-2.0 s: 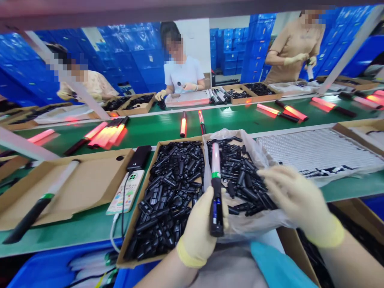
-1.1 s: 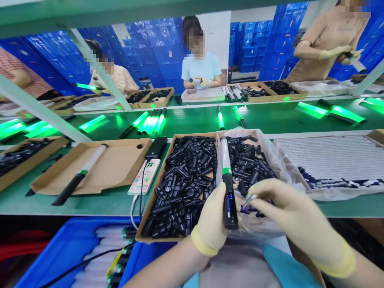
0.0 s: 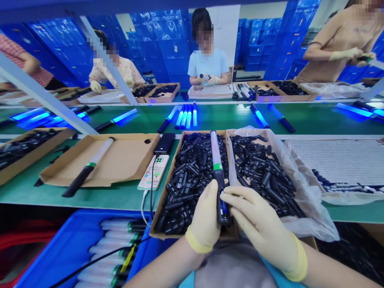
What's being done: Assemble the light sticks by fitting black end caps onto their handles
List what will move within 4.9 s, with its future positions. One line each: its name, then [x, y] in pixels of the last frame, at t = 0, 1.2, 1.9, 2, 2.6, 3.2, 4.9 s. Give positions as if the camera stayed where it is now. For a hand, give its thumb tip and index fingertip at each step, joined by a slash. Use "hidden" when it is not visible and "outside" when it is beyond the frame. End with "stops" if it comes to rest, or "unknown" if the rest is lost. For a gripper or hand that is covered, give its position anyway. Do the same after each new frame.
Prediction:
light stick with black handle and green ring: [218, 174] [238, 177] [239, 173] [235, 173] [233, 171] [237, 171] [265, 110]
small blue battery: hidden [251, 194] [248, 204] [245, 207] [240, 203] hidden hidden
black plastic handle cap: hidden hidden hidden hidden [274, 185] [246, 203] hidden
left hand: [217, 182]/[225, 180] [242, 180]/[251, 184] [243, 179]/[251, 184] [240, 178]/[249, 184] [235, 178]/[243, 186] [241, 182]/[250, 181] [158, 187]/[163, 184]
right hand: [236, 210]/[221, 197] [258, 192]/[255, 192] [253, 201]/[249, 205] [253, 210]/[244, 208] [272, 187]/[270, 182] [246, 203]/[242, 195] unknown

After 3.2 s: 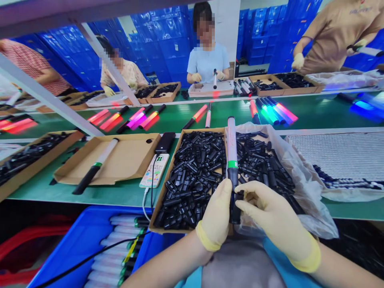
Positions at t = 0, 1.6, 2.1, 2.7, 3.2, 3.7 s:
light stick with black handle and green ring: [233, 169] [260, 105] hidden hidden hidden hidden
light stick with black handle and green ring: [97, 165] [97, 165] [137, 160] [190, 153] [243, 168] [237, 168]
small blue battery: hidden hidden hidden hidden [277, 192] [245, 204]
left hand: [233, 180]/[244, 178] [154, 184]/[159, 182] unknown

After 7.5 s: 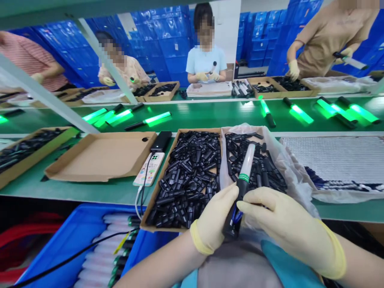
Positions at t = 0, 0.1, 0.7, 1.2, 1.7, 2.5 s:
light stick with black handle and green ring: [242, 184] [237, 183] [193, 181] [125, 179] [181, 171] [197, 162]
small blue battery: [238, 215] [236, 215] [176, 209] [135, 205] hidden hidden
black plastic handle cap: hidden hidden hidden hidden [183, 207] [203, 207]
left hand: [251, 195]/[248, 194] [249, 199]/[245, 196] [193, 187]/[198, 184] [121, 186]/[135, 191] [175, 181]/[190, 175] [207, 181]/[211, 174]
right hand: [253, 205]/[240, 208] [249, 207]/[237, 210] [199, 229]/[184, 219] [176, 195]/[172, 198] [188, 202]/[181, 194] [207, 203]/[211, 179]

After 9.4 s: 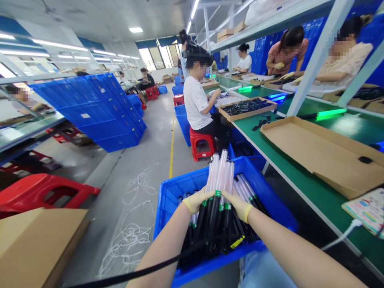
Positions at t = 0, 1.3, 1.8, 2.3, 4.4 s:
bunch of light sticks: [217, 198] [300, 146] [301, 151] [299, 148] [275, 136]
right hand: [221, 189]/[223, 182] [332, 134]/[320, 138] [341, 136]/[347, 134] [336, 137]/[339, 134] [245, 201]/[253, 198]

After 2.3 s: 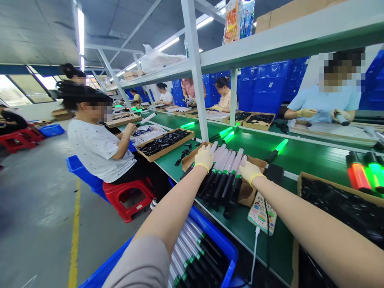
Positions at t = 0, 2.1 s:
bunch of light sticks: [221, 172] [202, 167]
right hand: [232, 163]/[235, 158] [199, 261]/[207, 246]

